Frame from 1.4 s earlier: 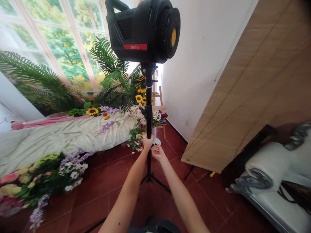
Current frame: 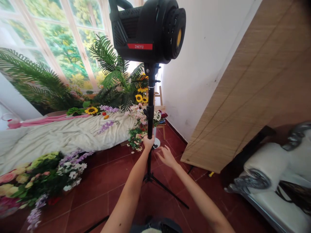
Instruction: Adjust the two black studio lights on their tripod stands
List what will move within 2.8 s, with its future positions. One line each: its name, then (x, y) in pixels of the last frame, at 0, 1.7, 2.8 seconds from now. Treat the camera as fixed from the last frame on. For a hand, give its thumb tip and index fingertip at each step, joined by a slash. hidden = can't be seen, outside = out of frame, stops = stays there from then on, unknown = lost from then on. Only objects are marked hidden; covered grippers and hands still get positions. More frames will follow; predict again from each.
black studio light on tripod stand: (149, 33) (150, 89) (151, 90)
left hand: (153, 136)/(153, 139) (155, 145)/(153, 141) (155, 144)/(154, 143)
right hand: (158, 154)/(157, 150) (146, 133)/(148, 130) (158, 145)/(159, 145)

